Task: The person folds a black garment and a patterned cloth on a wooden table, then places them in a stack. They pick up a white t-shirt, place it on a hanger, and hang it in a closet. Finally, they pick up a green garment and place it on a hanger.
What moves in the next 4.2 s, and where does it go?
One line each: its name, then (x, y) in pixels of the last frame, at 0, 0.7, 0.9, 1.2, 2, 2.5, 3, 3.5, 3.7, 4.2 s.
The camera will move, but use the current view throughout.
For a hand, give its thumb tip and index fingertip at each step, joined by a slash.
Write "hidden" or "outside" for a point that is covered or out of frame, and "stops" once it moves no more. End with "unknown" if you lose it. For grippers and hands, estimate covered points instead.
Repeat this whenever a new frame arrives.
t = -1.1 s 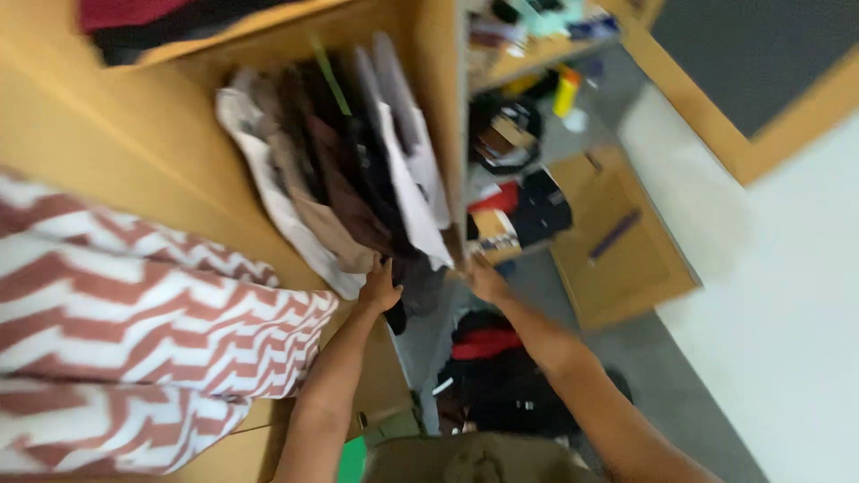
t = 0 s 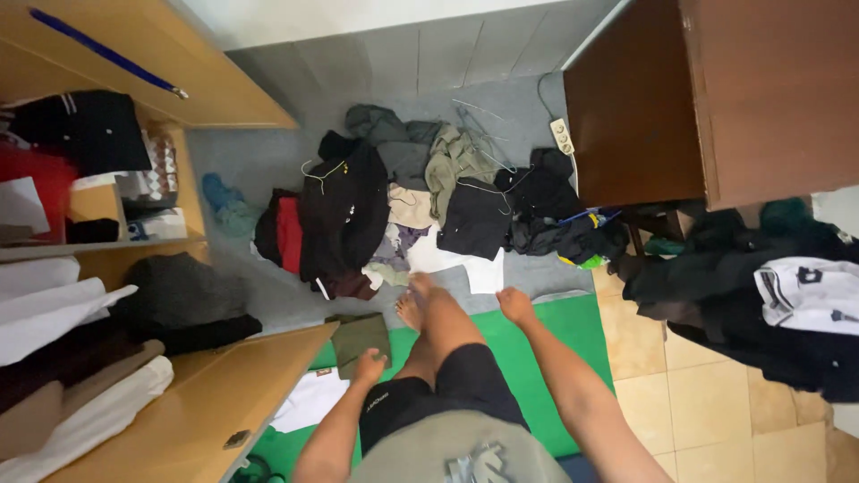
olive green garment: (454, 164) (454, 164) (454, 164) (454, 164) (440, 175) (461, 250) (577, 249) (614, 300) (618, 306) (687, 312)
thin wire hanger: hidden hidden hidden hidden hidden hidden (518, 212) (616, 252) (628, 257) (641, 195)
left hand: (391, 351)/(379, 344) (434, 263)/(425, 255) (428, 250)/(420, 247) (415, 266)/(407, 263) (415, 266)/(414, 267) (440, 220)/(440, 226) (495, 239)/(476, 246) (591, 275)/(574, 279) (605, 275)/(582, 291) (593, 251)/(592, 269)
right hand: (495, 290)/(500, 293) (490, 286)/(492, 289) (465, 260)/(469, 261) (444, 224)/(451, 218) (454, 186)/(439, 185) (533, 243)/(503, 234) (692, 275)/(690, 264) (646, 249)/(670, 235) (670, 248)/(668, 248) (807, 275)/(797, 272)

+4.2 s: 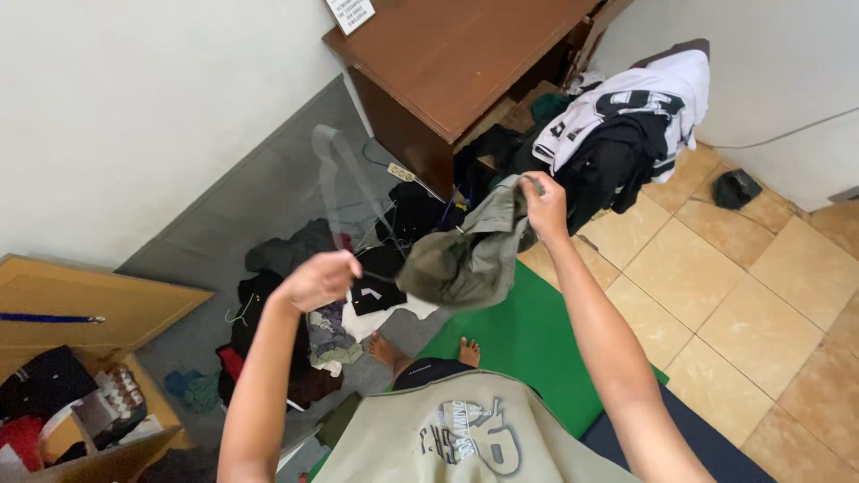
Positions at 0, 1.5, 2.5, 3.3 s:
olive green garment: (470, 258) (371, 315) (470, 244) (486, 261)
thin wire hanger: (352, 201) (338, 137) hidden hidden
left hand: (348, 264)/(354, 278) (356, 141)/(367, 150) (389, 245)/(386, 242) (421, 258)/(425, 261)
right hand: (526, 177)/(523, 178) (380, 291)/(380, 289) (488, 226)/(480, 206) (525, 194)/(526, 183)

